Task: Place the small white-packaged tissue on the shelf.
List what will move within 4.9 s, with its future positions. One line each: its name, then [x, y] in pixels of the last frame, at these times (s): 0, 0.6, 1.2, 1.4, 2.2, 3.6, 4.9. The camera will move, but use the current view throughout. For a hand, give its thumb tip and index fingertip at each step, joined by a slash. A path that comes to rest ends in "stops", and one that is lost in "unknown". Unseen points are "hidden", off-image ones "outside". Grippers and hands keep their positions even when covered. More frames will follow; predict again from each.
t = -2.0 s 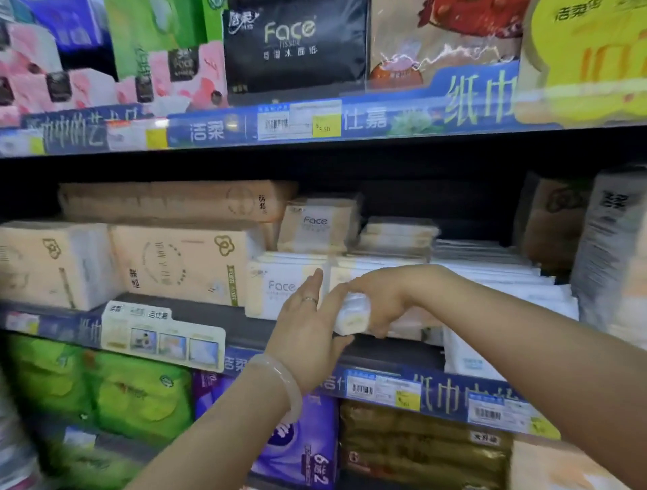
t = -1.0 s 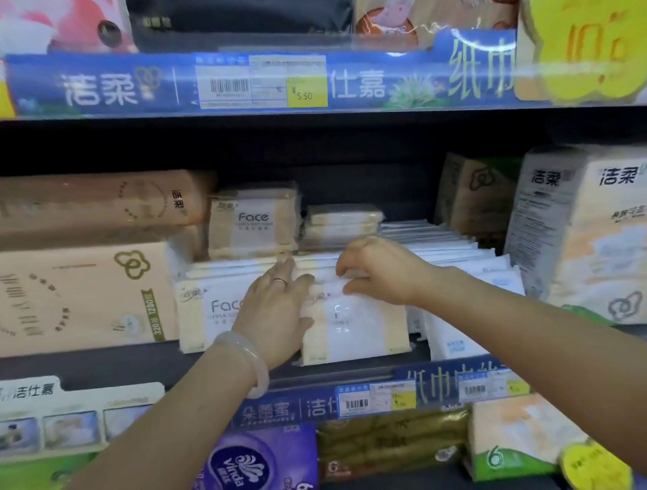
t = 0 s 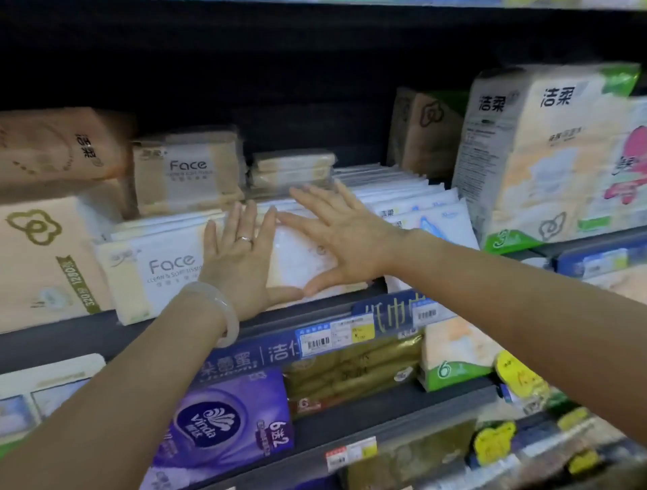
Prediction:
bunch of small white Face tissue packs: [300, 258] hidden hidden hidden hidden hidden [314, 260]
bunch of small white Face tissue packs: outside outside outside outside outside outside [452, 410]
left hand: [309, 285]/[270, 200] outside/[639, 347] outside outside outside outside outside/[359, 408]
right hand: [301, 287]/[279, 207] [629, 415]/[618, 355] outside outside outside outside [442, 431]/[455, 293]

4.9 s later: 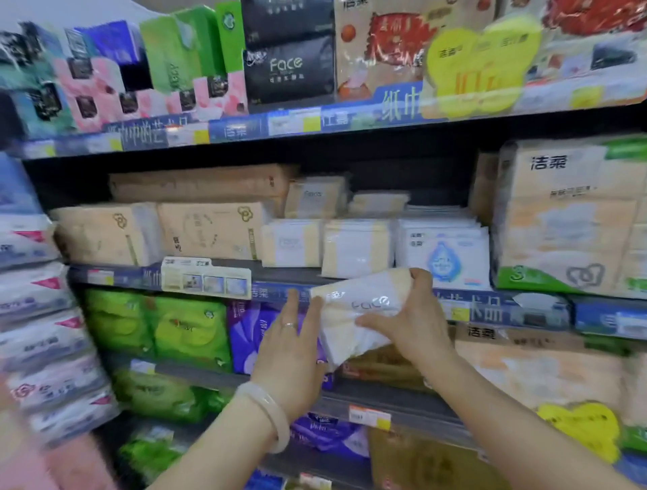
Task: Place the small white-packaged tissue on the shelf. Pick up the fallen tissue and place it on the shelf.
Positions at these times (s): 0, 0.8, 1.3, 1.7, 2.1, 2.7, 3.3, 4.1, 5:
bunch of small white Face tissue packs: [362, 313] [280, 238] [283, 246] stops
left hand: [331, 352]/[315, 286] [265, 261]/[253, 221] [282, 260]/[267, 215] [282, 270]/[278, 220] [284, 262]/[278, 216] [327, 344]/[336, 298] outside outside outside
right hand: [354, 320]/[400, 272] [272, 243]/[310, 210] [268, 253]/[285, 227] [284, 264]/[303, 241] [280, 259]/[287, 222] [327, 311]/[356, 293] outside outside outside

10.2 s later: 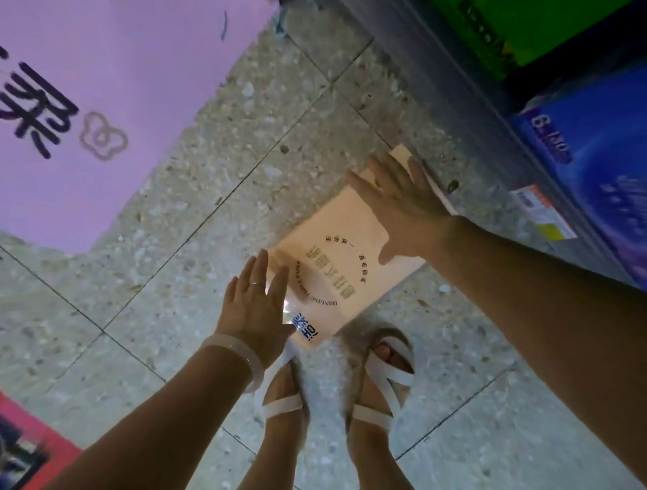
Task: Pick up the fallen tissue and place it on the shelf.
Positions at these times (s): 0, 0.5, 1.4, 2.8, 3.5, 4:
large peach hanging tissue pack: [354, 253] [342, 254] [415, 261] hidden hidden hidden
left hand: [301, 314]/[286, 250] [297, 290]/[267, 237] [329, 279]/[233, 88] unknown
right hand: [379, 259]/[351, 164] [344, 245]/[331, 211] [424, 245]/[488, 180] unknown

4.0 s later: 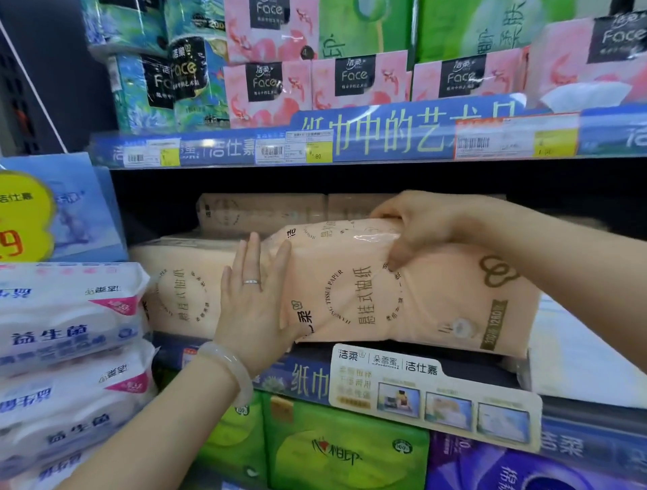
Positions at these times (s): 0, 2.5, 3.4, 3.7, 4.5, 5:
large peach hanging tissue pack: [399, 288] [380, 315] stops
small white Face tissue pack: hidden [560, 251] [560, 251] [553, 251] outside [612, 367]
left hand: [314, 324]/[288, 235] [512, 335]/[475, 233] [602, 358]/[606, 294] [595, 359]/[602, 297] [618, 365]/[592, 274] [589, 391]/[619, 311]
right hand: [389, 270]/[369, 237] [586, 394]/[547, 291] [571, 283]/[569, 250] [569, 267]/[585, 228] outside outside

